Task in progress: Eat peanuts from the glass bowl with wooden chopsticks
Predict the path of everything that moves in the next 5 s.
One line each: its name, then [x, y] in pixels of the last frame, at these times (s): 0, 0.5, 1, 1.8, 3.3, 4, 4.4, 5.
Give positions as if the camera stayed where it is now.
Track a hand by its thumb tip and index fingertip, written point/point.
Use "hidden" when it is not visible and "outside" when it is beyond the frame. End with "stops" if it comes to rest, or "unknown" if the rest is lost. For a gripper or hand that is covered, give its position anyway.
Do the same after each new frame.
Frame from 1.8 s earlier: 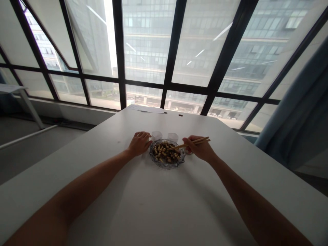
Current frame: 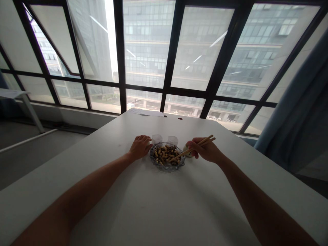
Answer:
wooden chopsticks: [193, 149] [192, 149] [193, 148] [196, 146] [203, 138] [166, 139] [179, 136] [165, 139]
left hand: [152, 145]/[152, 141] [151, 145]/[152, 141] [151, 146]/[152, 142] [151, 146]/[152, 142] [150, 146]/[149, 133] stops
right hand: [187, 142]/[191, 151] [187, 142]/[190, 151] [187, 140]/[190, 151] [189, 137]/[191, 149] [203, 127]/[199, 138] [161, 135]/[164, 142] [176, 129]/[176, 138] [157, 134]/[162, 143]

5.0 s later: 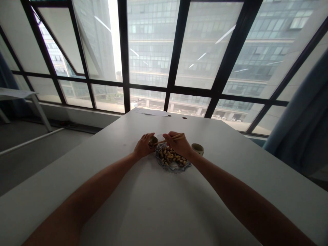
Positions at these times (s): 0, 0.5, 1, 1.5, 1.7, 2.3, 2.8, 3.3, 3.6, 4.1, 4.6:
wooden chopsticks: [171, 139] [211, 132] [217, 136] [216, 137] [212, 145] [210, 141] [208, 142] [205, 143] [208, 142] [210, 138] [214, 137]
small green ceramic cup: [153, 142] [148, 142] [147, 140] [147, 140] [147, 140] [149, 141] [150, 141] [149, 141] [149, 140] [149, 140] [146, 141]
small translucent plastic cup: [179, 141] [179, 141] [185, 138] [184, 138] [182, 141] stops
left hand: [155, 147]/[155, 134] [156, 139]/[150, 130] [180, 142]/[184, 129] [182, 142]/[183, 128] [182, 142]/[181, 130] [151, 138]/[149, 133] [152, 139]/[149, 133] [152, 139]/[148, 133] [153, 141]/[147, 133] [153, 146]/[150, 132] [153, 141]/[148, 130]
right hand: [163, 135]/[167, 143] [211, 124]/[207, 133] [219, 127]/[213, 136] [217, 127]/[211, 137] [208, 130]/[208, 145] [205, 131]/[204, 142] [203, 132]/[203, 143] [200, 135]/[201, 144] [205, 131]/[205, 142] [211, 127]/[209, 138] [216, 125]/[211, 136]

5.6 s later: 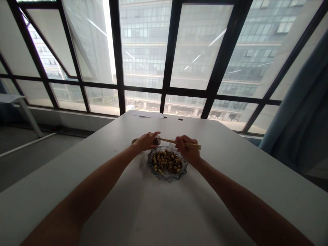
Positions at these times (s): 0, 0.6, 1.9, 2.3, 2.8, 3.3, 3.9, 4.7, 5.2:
wooden chopsticks: [179, 143] [192, 146] [187, 152] [203, 150] [202, 149] [199, 149] [199, 149] [199, 148] [197, 149]
right hand: [176, 138]/[176, 145] [188, 137]/[188, 147] [184, 146]/[186, 155] [198, 135]/[198, 151] [197, 136]/[196, 149] [191, 141]/[193, 152] [192, 139]/[193, 150] [195, 137]/[195, 148] [191, 141]/[193, 152]

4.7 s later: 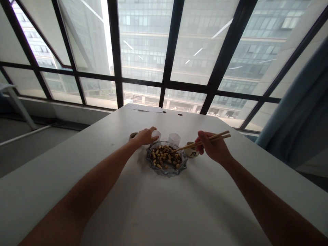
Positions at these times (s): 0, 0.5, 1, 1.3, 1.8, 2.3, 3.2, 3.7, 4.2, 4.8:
wooden chopsticks: [201, 143] [198, 144] [199, 145] [198, 145] [202, 142] [197, 142] [205, 164] [199, 173] stops
small green ceramic cup: [133, 137] [133, 137] [133, 137] [133, 137] [133, 137] [137, 138] [139, 139] stops
left hand: [158, 137]/[155, 129] [158, 137]/[155, 130] [157, 137]/[155, 129] [157, 137]/[156, 130] [158, 137]/[156, 129] [144, 141]/[138, 128] [142, 146]/[138, 133] stops
right hand: [198, 132]/[196, 143] [192, 136]/[194, 147] [191, 137]/[196, 148] [192, 136]/[194, 148] [196, 133]/[197, 145] [201, 131]/[196, 142] [212, 157]/[200, 161] [197, 170]/[192, 171] [198, 165]/[192, 172] [198, 164]/[193, 174]

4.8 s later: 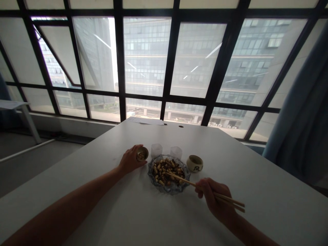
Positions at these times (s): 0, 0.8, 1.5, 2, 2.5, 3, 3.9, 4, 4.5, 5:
wooden chopsticks: [205, 190] [208, 178] [209, 183] [211, 181] [207, 180] [207, 176] [207, 177] [209, 177] [210, 175] [178, 151]
left hand: [145, 161]/[143, 146] [145, 158]/[140, 147] [145, 157]/[139, 148] [145, 157]/[139, 148] [145, 158]/[139, 147] [144, 156]/[138, 146] [153, 150]/[161, 137] [152, 150]/[162, 138] [156, 153]/[160, 138] [157, 151]/[159, 136]
right hand: [201, 180]/[197, 191] [213, 168]/[204, 176] [206, 173]/[202, 184] [211, 170]/[204, 181] [204, 171]/[201, 182] [211, 165]/[205, 173] [211, 167]/[204, 174] [212, 167]/[205, 174] [215, 166]/[205, 172] [174, 147]/[174, 153]

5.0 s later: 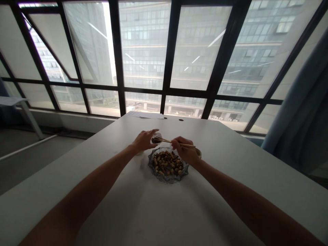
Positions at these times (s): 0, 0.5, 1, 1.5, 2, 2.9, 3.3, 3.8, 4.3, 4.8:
wooden chopsticks: [177, 143] [203, 147] [196, 150] [190, 156] [204, 154] [190, 157] [191, 160] [192, 152] [194, 148] [205, 165]
left hand: [157, 144]/[158, 130] [158, 147]/[156, 134] [143, 142]/[139, 138] [145, 144]/[140, 139] [146, 148]/[140, 140] [147, 147]/[141, 141] [147, 147]/[141, 140] [147, 147]/[141, 140] [148, 153]/[145, 141] [146, 146]/[139, 138]
right hand: [173, 139]/[173, 145] [198, 134]/[198, 148] [192, 140]/[190, 151] [179, 153]/[185, 161] [195, 141]/[198, 156] [182, 152]/[186, 163] [181, 157]/[187, 166] [188, 143]/[189, 152] [195, 137]/[193, 145] [205, 159]/[199, 164]

